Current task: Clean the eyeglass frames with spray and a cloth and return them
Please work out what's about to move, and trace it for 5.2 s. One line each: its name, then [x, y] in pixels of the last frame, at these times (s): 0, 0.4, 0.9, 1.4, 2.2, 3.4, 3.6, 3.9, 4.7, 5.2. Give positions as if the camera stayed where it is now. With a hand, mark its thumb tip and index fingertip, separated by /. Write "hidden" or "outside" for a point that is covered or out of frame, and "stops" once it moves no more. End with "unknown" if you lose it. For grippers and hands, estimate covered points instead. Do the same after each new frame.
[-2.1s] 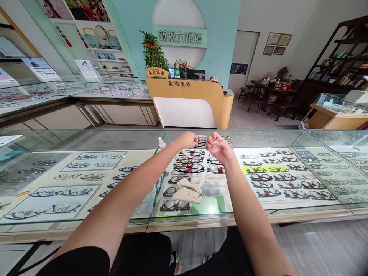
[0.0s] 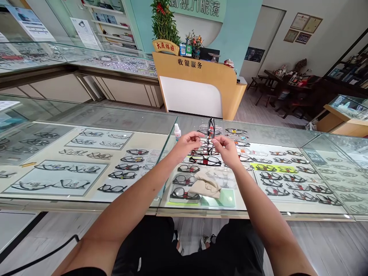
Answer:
black-framed eyeglasses: [211, 137] [210, 137] [208, 139] [208, 139] [207, 140] [210, 142] [210, 142] [208, 140] [194, 127] [209, 136]
left hand: [205, 144]/[204, 138] [204, 143]/[203, 137] [206, 142]/[204, 139] [207, 141]/[204, 140] [207, 141]/[204, 143] [211, 143]/[207, 144] [211, 144]/[208, 144] [207, 140]/[205, 140] [194, 128]/[192, 129] [209, 141]/[206, 141]
right hand: [212, 139]/[214, 145] [211, 139]/[214, 145] [210, 141]/[212, 146] [209, 141]/[211, 147] [209, 143]/[210, 147] [211, 141]/[214, 138] [211, 141]/[214, 141] [213, 139]/[216, 145] [223, 132]/[230, 140] [202, 148]/[203, 139]

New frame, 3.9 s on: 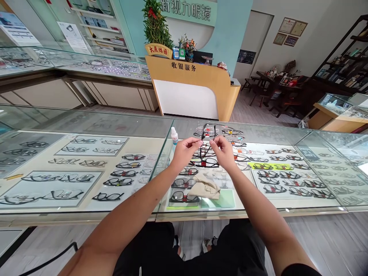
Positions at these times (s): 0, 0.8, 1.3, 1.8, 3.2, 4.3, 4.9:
black-framed eyeglasses: [205, 142] [190, 130] [206, 139] [212, 134] [220, 131] [198, 146] [209, 138]
small white spray bottle: [175, 137] [175, 137] [175, 137] [175, 137] [174, 135] [186, 144] [196, 150]
left hand: [204, 142]/[202, 142] [191, 131]/[189, 132] [206, 144]/[204, 143] [175, 126]/[169, 123] [174, 124]/[178, 135] [187, 130]/[189, 149] [199, 139]/[194, 159]
right hand: [210, 141]/[214, 147] [219, 134]/[226, 141] [199, 150]/[200, 142] [207, 144]/[207, 139] [218, 137]/[214, 134] [201, 152]/[191, 154] [211, 142]/[201, 139]

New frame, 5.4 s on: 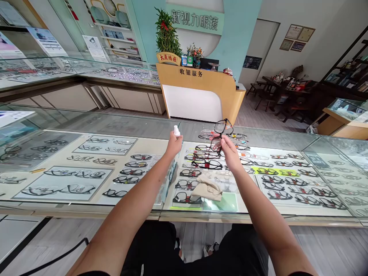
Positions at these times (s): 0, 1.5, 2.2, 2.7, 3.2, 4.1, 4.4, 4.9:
black-framed eyeglasses: [219, 136] [227, 132] [223, 141] [214, 147] [231, 133] [212, 145] [209, 146] [206, 148]
beige cleaning cloth: [208, 188] [212, 178] [200, 158] [200, 165] [213, 152] [200, 141] stops
right hand: [221, 138]/[213, 137] [228, 133]/[222, 132] [231, 141]/[219, 144] [223, 148]/[211, 153] [237, 134]/[225, 135] [216, 147]/[207, 148] [212, 149]/[203, 150] [208, 152]/[199, 154]

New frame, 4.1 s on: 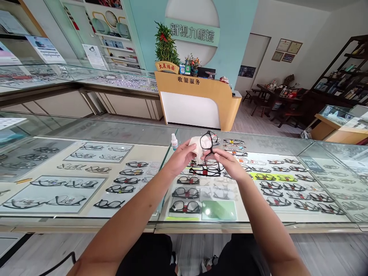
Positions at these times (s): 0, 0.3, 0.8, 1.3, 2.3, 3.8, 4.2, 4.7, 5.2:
black-framed eyeglasses: [210, 152] [207, 153] [205, 155] [204, 155] [204, 157] [203, 158] [203, 157] stops
left hand: [197, 143]/[200, 143] [195, 141]/[197, 143] [199, 143]/[193, 150] [203, 147]/[198, 152] [205, 151]/[201, 150] [198, 143]/[198, 153] [204, 150]/[200, 151] stops
right hand: [214, 154]/[205, 155] [210, 156]/[201, 157] [206, 159]/[197, 161] [206, 159]/[197, 161] [205, 158]/[197, 164] [205, 160]/[198, 168] [204, 161]/[197, 168] [207, 157]/[200, 166] [209, 155]/[200, 164]

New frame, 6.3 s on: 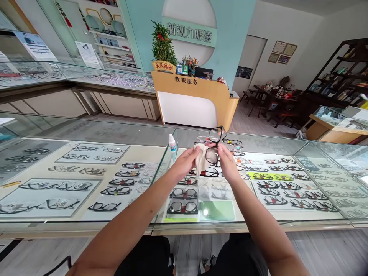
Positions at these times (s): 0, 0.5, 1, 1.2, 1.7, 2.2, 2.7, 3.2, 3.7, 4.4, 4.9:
black-framed eyeglasses: [215, 145] [213, 145] [208, 148] [207, 149] [210, 148] [211, 147] [210, 150] stops
beige cleaning cloth: [201, 156] [206, 159] [203, 162] [203, 163] [206, 162] [206, 163] [205, 166] [203, 168] [206, 165] [204, 169] [207, 169]
left hand: [200, 146]/[203, 154] [208, 154]/[209, 157] [204, 149]/[207, 151] [206, 151]/[205, 154] [212, 159]/[210, 150] [208, 154]/[210, 154] [204, 150]/[207, 156] [207, 153]/[207, 153] [213, 161]/[213, 154] [208, 154]/[208, 153] [211, 157]/[210, 153]
right hand: [219, 146]/[208, 148] [214, 148]/[204, 148] [208, 152]/[202, 157] [207, 152]/[206, 162] [212, 148]/[204, 155] [213, 148]/[205, 152] [212, 152]/[210, 165] [210, 155]/[209, 169] [216, 150]/[207, 158] [209, 155]/[200, 160] [210, 152]/[204, 163]

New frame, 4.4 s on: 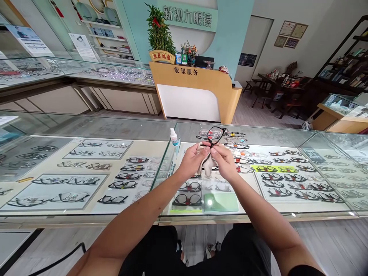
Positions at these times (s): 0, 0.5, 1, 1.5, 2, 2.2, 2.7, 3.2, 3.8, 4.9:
black-framed eyeglasses: [212, 145] [213, 145] [226, 136] [232, 134] [228, 136] [222, 139] [228, 136] [232, 135] [226, 159] [216, 111]
beige cleaning cloth: [207, 163] [211, 163] [208, 158] [216, 182] [204, 140] [214, 142] [221, 150] [219, 190] stops
left hand: [210, 148]/[210, 147] [214, 151]/[212, 147] [205, 145]/[205, 157] [227, 175]/[219, 177] [205, 147]/[209, 145] [215, 161]/[223, 145] [213, 159]/[222, 156] [229, 184]/[225, 191] [221, 170]/[213, 140] [206, 119]/[197, 104]
right hand: [211, 149]/[203, 154] [212, 146]/[207, 157] [230, 135]/[220, 136] [238, 130]/[226, 135] [230, 133]/[221, 138] [223, 137]/[216, 143] [230, 132]/[221, 134] [239, 129]/[226, 139] [243, 140]/[226, 163] [229, 120]/[232, 108]

